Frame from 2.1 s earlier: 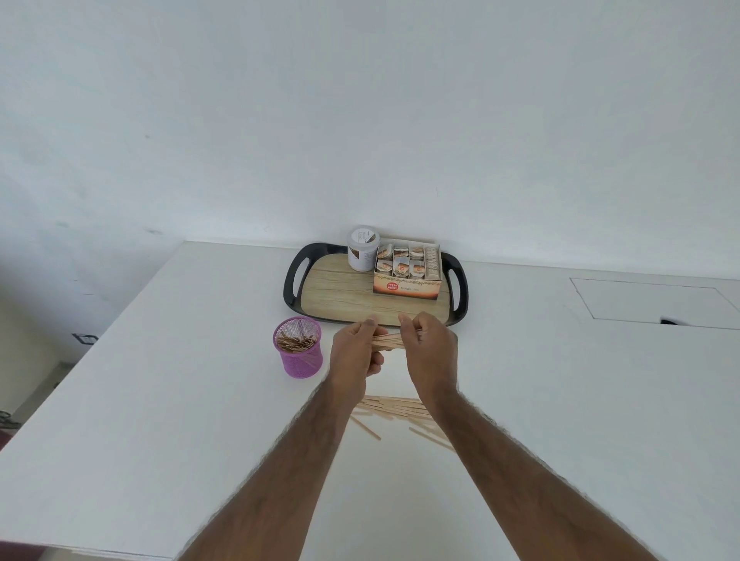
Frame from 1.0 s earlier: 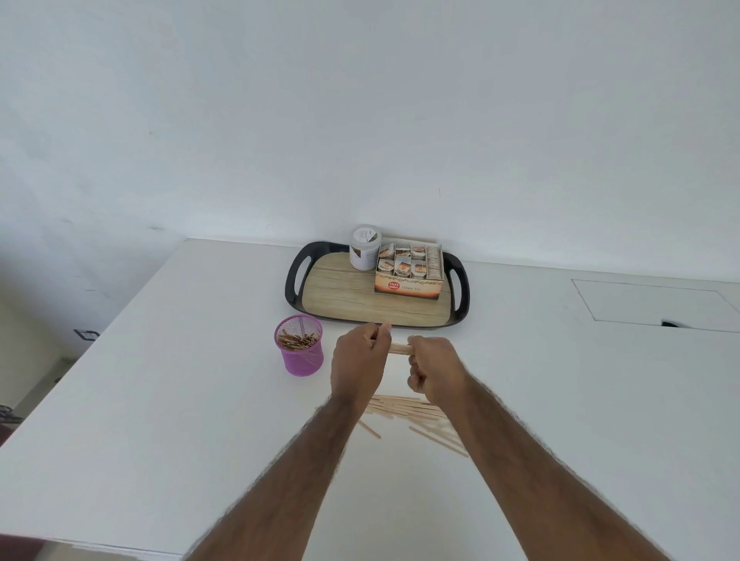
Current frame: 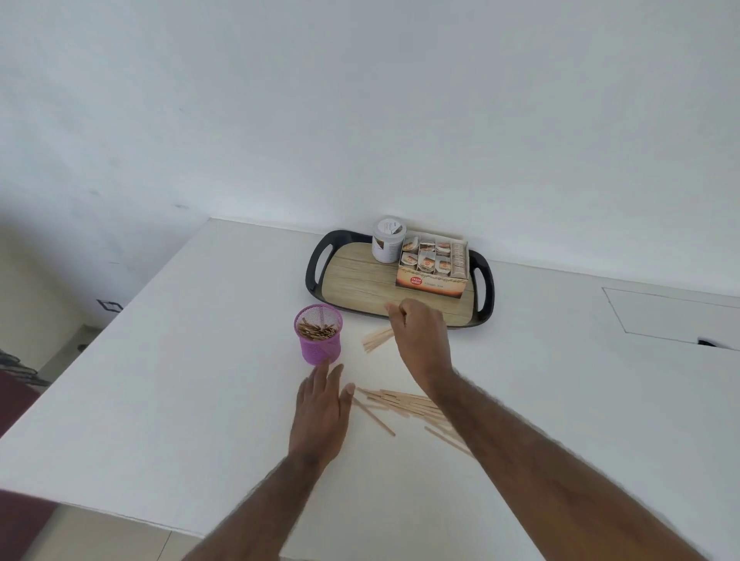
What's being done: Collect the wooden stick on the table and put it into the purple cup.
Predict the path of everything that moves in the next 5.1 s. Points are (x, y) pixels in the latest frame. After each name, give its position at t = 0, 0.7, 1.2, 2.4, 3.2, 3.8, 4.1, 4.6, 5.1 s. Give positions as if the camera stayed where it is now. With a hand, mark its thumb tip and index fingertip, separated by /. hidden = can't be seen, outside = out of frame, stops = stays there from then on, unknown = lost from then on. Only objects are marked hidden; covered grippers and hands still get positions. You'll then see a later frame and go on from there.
bunch of wooden sticks: (384, 337) (310, 320) hidden hidden hidden hidden hidden hidden hidden
large bunch of wooden sticks: (412, 405) (412, 405) (412, 405) (408, 405) (407, 400) (409, 381) (397, 384) (445, 323) (426, 336)
left hand: (347, 383)/(342, 367) (349, 401)/(347, 376) (370, 425)/(365, 384) (408, 420)/(402, 379) (405, 397)/(400, 394) (411, 369)/(407, 365) (375, 330)/(407, 350) (383, 343)/(433, 346) (412, 321)/(432, 314)
right hand: (391, 302)/(401, 329) (296, 301)/(324, 304) (408, 337)/(405, 342) (418, 430)/(427, 393) (431, 415)/(428, 408) (423, 386)/(425, 384) (411, 386)/(410, 380) (431, 286)/(440, 316) (429, 294)/(420, 314)

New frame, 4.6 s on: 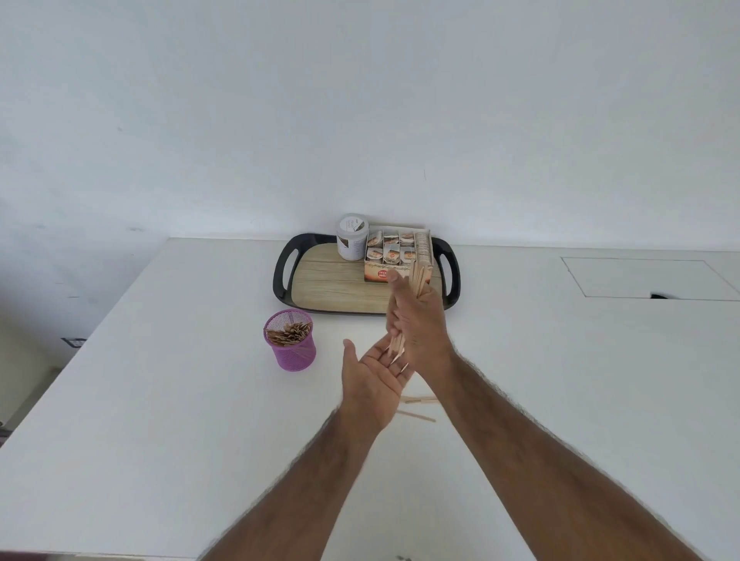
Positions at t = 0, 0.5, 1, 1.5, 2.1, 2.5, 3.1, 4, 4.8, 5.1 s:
large bunch of wooden sticks: (407, 310) (391, 327) (399, 324) (387, 336) (399, 339) (388, 335) (282, 320) hidden hidden hidden
small bunch of wooden sticks: (419, 400) (419, 400) (419, 400) (419, 400) (419, 400) (419, 400) (419, 400) (409, 396) (402, 407) (403, 408)
left hand: (352, 338)/(401, 335) (376, 313)/(393, 303) (389, 313)/(403, 333) (373, 319)/(377, 340) (388, 322)/(391, 342) (356, 313)/(354, 336) (280, 298)/(269, 311) (384, 417)/(372, 376) (386, 397)/(387, 401) (386, 398)/(387, 402)
right hand: (387, 276)/(399, 303) (386, 284)/(379, 305) (386, 296)/(371, 313) (396, 294)/(393, 324) (418, 309)/(428, 342) (418, 322)/(419, 358) (445, 395)/(460, 379) (444, 379)/(443, 360) (429, 426)/(421, 427) (429, 430)/(421, 429)

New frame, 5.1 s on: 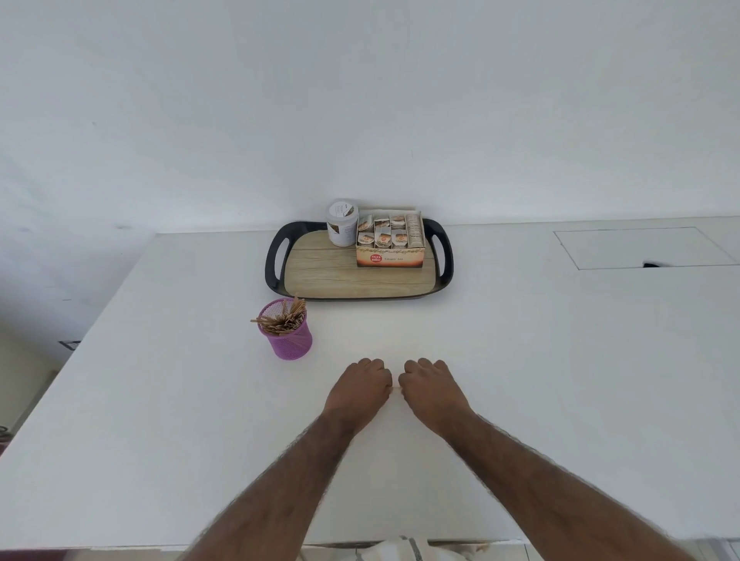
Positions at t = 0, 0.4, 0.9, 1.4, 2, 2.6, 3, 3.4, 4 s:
small bunch of wooden sticks: (395, 387) (396, 389) (396, 377) (380, 354) (391, 343) (413, 344) (370, 340) (366, 350) (383, 352)
single wooden stick: hidden hidden (421, 390) (421, 390) (421, 390) (421, 390) (406, 399) (400, 382) (390, 349)
left hand: (384, 380)/(385, 384) (380, 387)/(381, 389) (392, 373)/(387, 379) (351, 320)/(394, 343) (360, 328)/(398, 322) (411, 343)/(422, 358) (369, 345)/(380, 347) (365, 358)/(376, 355) (385, 354)/(396, 363)
right hand: (427, 409)/(420, 408) (411, 387)/(407, 390) (418, 387)/(410, 386) (375, 377)/(375, 375) (384, 297)/(375, 318) (412, 303)/(405, 330) (420, 382)/(415, 387) (422, 387)/(421, 388) (398, 353)/(395, 356)

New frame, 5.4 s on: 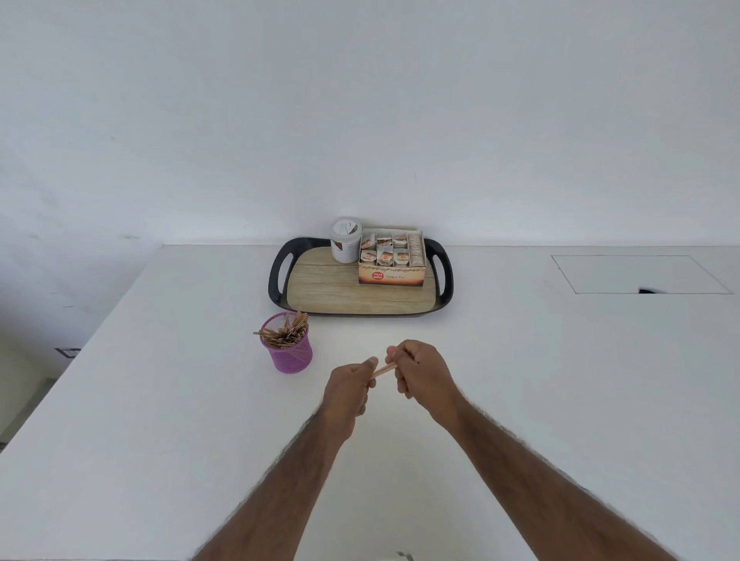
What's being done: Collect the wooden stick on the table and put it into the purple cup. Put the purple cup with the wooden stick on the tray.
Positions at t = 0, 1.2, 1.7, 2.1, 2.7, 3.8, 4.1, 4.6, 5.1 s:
purple mesh cup: (287, 344) (287, 344) (287, 344) (287, 344) (299, 332) (335, 343) (347, 333) (348, 345) (354, 339)
small bunch of wooden sticks: (385, 369) (311, 309) (277, 327) hidden hidden hidden hidden hidden hidden
left hand: (371, 359)/(370, 384) (288, 399)/(250, 378) (285, 395)/(250, 373) (287, 392)/(251, 368) (307, 360)/(290, 332) (350, 378)/(337, 336) (359, 369)/(341, 324) (359, 378)/(334, 326) (358, 382)/(332, 330)
right hand: (394, 353)/(391, 365) (334, 290)/(327, 299) (284, 309)/(280, 313) (330, 333)/(330, 316) (285, 362)/(303, 321) (318, 372)/(338, 329) (333, 359)/(352, 316) (336, 367)/(357, 326) (337, 366)/(356, 322)

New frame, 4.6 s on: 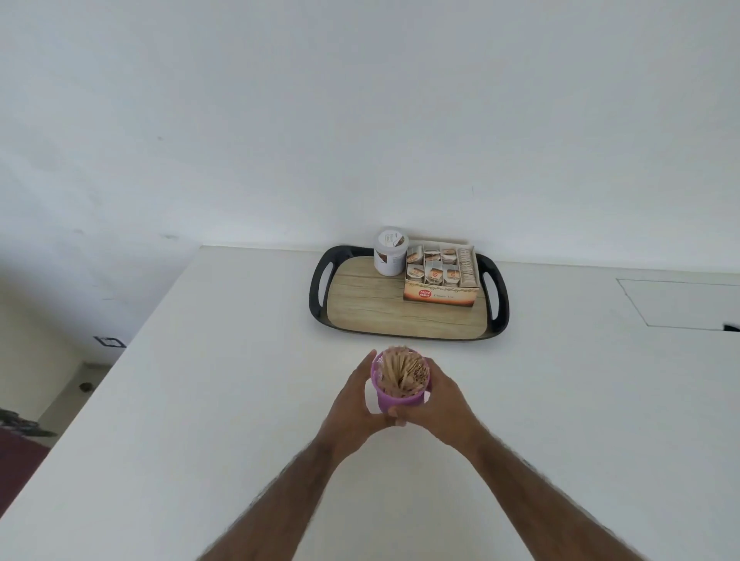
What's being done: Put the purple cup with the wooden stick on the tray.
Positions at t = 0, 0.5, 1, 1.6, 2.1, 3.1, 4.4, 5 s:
purple mesh cup: (400, 379) (408, 375) (394, 383) (388, 389) (391, 388) (388, 392) (356, 266) (351, 255)
left hand: (412, 419)/(384, 355) (412, 424)/(381, 359) (407, 424)/(390, 373) (404, 426)/(387, 378) (410, 432)/(385, 365) (403, 430)/(386, 376) (351, 279)/(351, 259) (345, 266)/(341, 252)
right hand: (388, 405)/(410, 358) (390, 406)/(409, 354) (386, 423)/(393, 365) (371, 428)/(390, 370) (373, 414)/(403, 364) (371, 429)/(392, 373) (347, 274)/(368, 262) (346, 266)/(354, 254)

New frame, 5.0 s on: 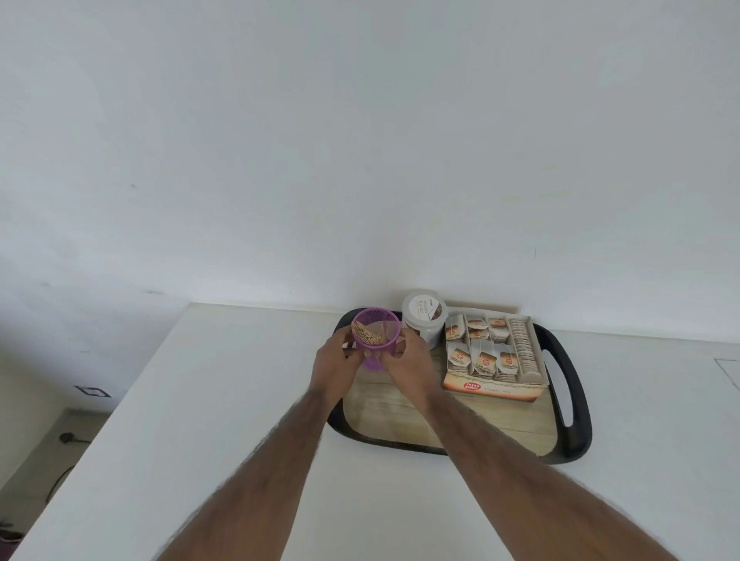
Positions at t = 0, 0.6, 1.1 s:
left hand: (369, 350)/(362, 328) (353, 347)/(356, 323) (354, 352)/(377, 327)
right hand: (370, 352)/(381, 334) (369, 359)/(373, 328) (399, 373)/(398, 334)

